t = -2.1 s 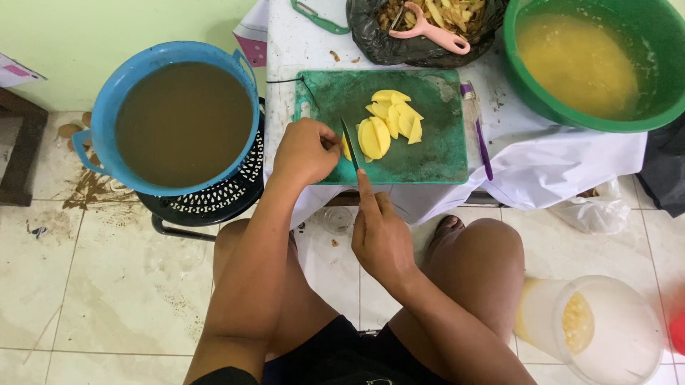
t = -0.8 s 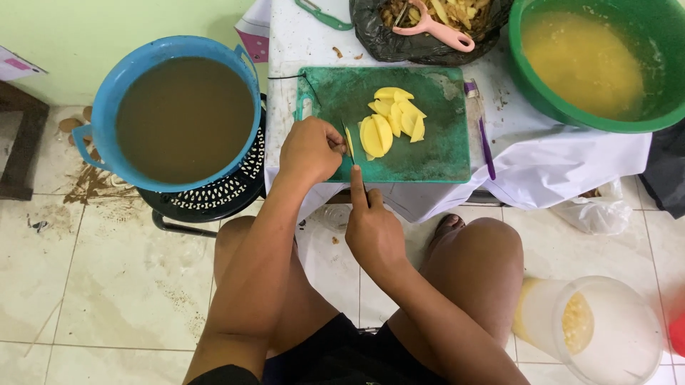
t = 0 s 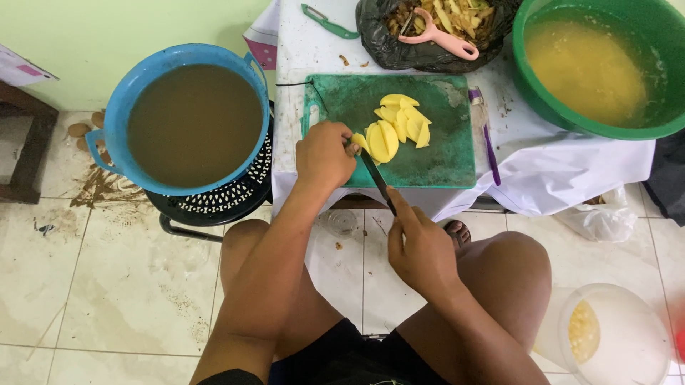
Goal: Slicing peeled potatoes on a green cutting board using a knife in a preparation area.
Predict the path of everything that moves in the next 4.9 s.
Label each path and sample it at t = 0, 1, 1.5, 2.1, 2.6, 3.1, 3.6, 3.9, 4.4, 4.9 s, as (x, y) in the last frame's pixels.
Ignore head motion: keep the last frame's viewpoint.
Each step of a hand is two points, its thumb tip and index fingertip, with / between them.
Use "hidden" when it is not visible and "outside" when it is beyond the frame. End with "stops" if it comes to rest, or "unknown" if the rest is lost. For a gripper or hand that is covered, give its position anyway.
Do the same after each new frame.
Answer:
black-handled kitchen knife: (377, 176) (443, 50) (450, 70) (470, 71) (440, 132) (437, 135) (439, 106) (436, 114) (380, 119) (369, 98)
peeled potato wedge: (389, 139) (389, 139) (389, 139) (391, 143) (386, 155) (341, 111) (341, 107) (331, 97) (326, 96) (317, 119)
small peeled potato piece: (360, 142) (367, 139) (370, 115) (355, 109) (355, 115) (355, 115) (355, 115) (355, 115) (340, 108) (335, 84)
pile of potato slices: (406, 118) (406, 118) (406, 118) (406, 118) (406, 118) (407, 112) (413, 87) stops
left hand: (354, 147)/(349, 137) (380, 168)/(373, 130) (367, 142)/(372, 126) (385, 153)/(397, 128) (388, 160)/(388, 154) (345, 115)/(345, 104) (346, 111)/(344, 98) (337, 100)/(336, 88) (331, 99)/(329, 84) (323, 123)/(321, 112)
right hand: (399, 223)/(388, 190) (468, 90)/(462, 68) (477, 107)/(471, 86) (495, 112)/(487, 94) (475, 148)/(467, 132) (468, 143)/(462, 131) (473, 115)/(468, 102) (465, 113)/(456, 106) (412, 116)/(403, 106) (400, 104)/(394, 92)

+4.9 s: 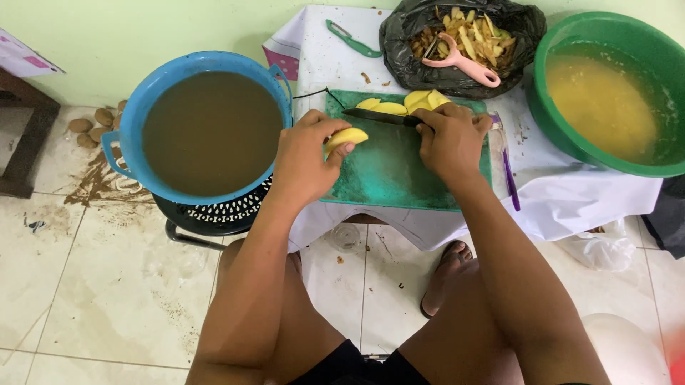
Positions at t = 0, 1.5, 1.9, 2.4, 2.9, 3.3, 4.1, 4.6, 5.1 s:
black-handled kitchen knife: (392, 119) (414, 183) (401, 178) (399, 178) (397, 172) (400, 187) (399, 191) (431, 181) (417, 188)
peeled potato wedge: (345, 138) (388, 170) stops
left hand: (352, 143)/(350, 131) (388, 165)/(382, 161) (385, 161)/(383, 162) (383, 162)/(381, 165) (383, 162)/(383, 169) (383, 164)/(382, 169) (383, 162)/(381, 168) (383, 165)/(383, 169) (392, 167)/(401, 161)
right hand: (423, 127)/(417, 115) (422, 226)/(423, 187) (411, 235)/(406, 193) (405, 236)/(403, 195) (405, 229)/(402, 188) (409, 248)/(404, 206) (406, 251)/(403, 211) (435, 237)/(432, 199) (424, 238)/(419, 206)

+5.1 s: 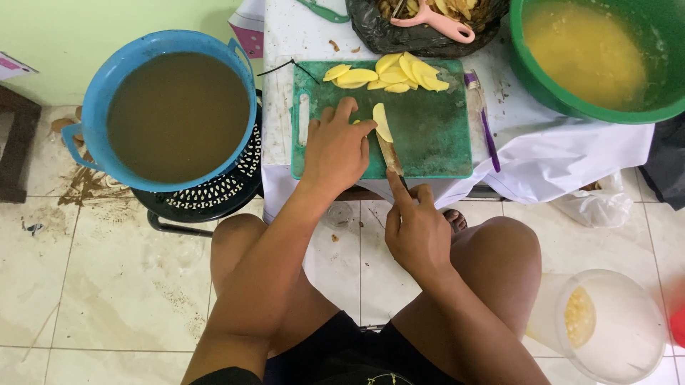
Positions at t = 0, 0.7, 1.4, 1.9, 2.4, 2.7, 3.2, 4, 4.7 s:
black-handled kitchen knife: (389, 156) (372, 154) (367, 154) (366, 152) (363, 145) (360, 139) (374, 155) (411, 141) (399, 147)
thin potato slice: hidden hidden hidden hidden hidden (361, 134) (372, 149) (413, 129) (418, 138)
left hand: (361, 137)/(372, 130) (353, 134)/(344, 135) (352, 133)/(344, 136) (351, 132)/(344, 135) (350, 136)/(343, 135) (350, 132)/(343, 136) (350, 133)/(344, 137) (394, 153)/(398, 140) (359, 120)/(359, 108)
right hand: (399, 207)/(392, 175) (383, 212)/(377, 172) (380, 211)/(373, 172) (377, 210)/(371, 171) (370, 204)/(369, 162) (366, 198)/(368, 155) (383, 207)/(377, 169) (417, 187)/(409, 155) (401, 192)/(402, 156)

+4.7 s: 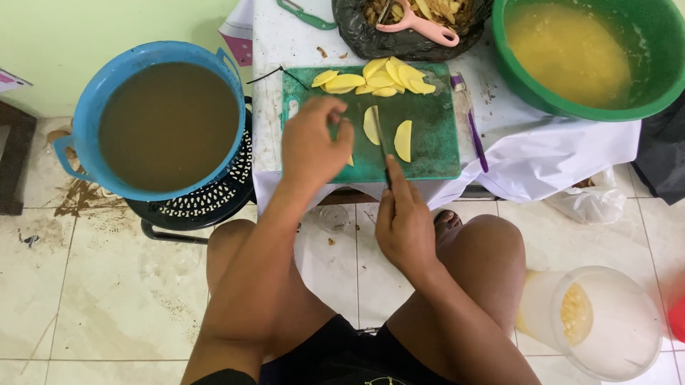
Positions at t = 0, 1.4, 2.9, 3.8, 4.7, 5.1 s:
black-handled kitchen knife: (385, 150) (352, 153) (390, 155) (369, 156) (346, 157) (346, 157)
thin potato slice: hidden hidden (381, 122) (395, 124) stops
left hand: (346, 124)/(346, 112) (338, 143)/(341, 143) (361, 149)/(373, 132) (334, 132)/(338, 129) (337, 143)/(337, 140) (334, 142)/(336, 143)
right hand: (389, 194)/(388, 158) (366, 209)/(357, 170) (403, 202)/(391, 169) (380, 209)/(375, 171) (349, 218)/(350, 174) (349, 222)/(349, 176)

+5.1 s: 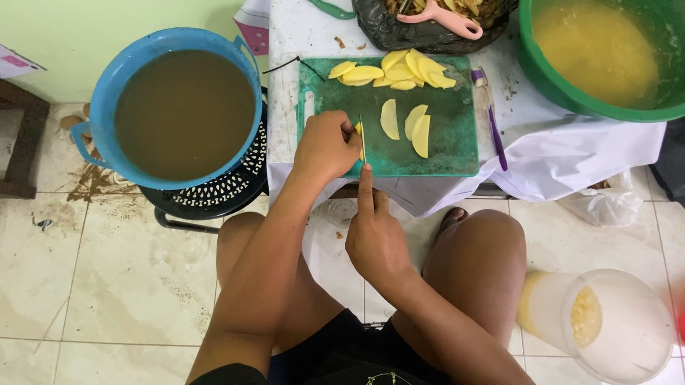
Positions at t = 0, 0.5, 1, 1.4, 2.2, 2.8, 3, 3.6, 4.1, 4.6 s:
black-handled kitchen knife: (364, 152) (362, 144) (372, 159) (367, 147) (413, 143) (406, 143) (400, 151) (370, 155) stops
thin potato slice: hidden hidden hidden (366, 137) (412, 124) (426, 140) stops
left hand: (352, 135)/(354, 137) (351, 134)/(353, 136) (354, 137)/(355, 137) (355, 137)/(354, 137) (396, 148)/(404, 137) (384, 138)/(401, 99) (346, 122)/(346, 93) (354, 139)/(356, 140) stops
right hand: (364, 218)/(367, 171) (361, 209)/(367, 161) (387, 217)/(380, 174) (381, 202)/(374, 160) (428, 189)/(416, 158) (420, 195)/(412, 159) (410, 197)/(407, 159) (387, 208)/(377, 171) (380, 214)/(374, 171) (379, 211)/(373, 167)

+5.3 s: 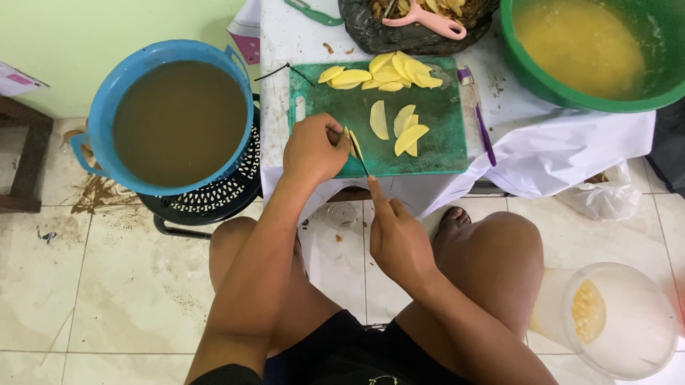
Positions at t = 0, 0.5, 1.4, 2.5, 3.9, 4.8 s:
black-handled kitchen knife: (364, 165) (400, 150) (398, 145) (365, 156) (359, 150) (390, 146)
thin potato slice: (356, 147) (392, 123) (408, 113) stops
thin potato slice: hidden hidden hidden hidden (358, 143) (387, 124)
left hand: (344, 141)/(342, 136) (380, 147)/(395, 131) (344, 143)/(367, 121) (350, 141)/(350, 145) (346, 140)/(351, 145) (359, 127)/(360, 124)
right hand: (382, 218)/(372, 179) (419, 192)/(402, 164) (417, 194)/(403, 162) (376, 200)/(372, 164) (370, 205)/(364, 167) (408, 194)/(393, 161)

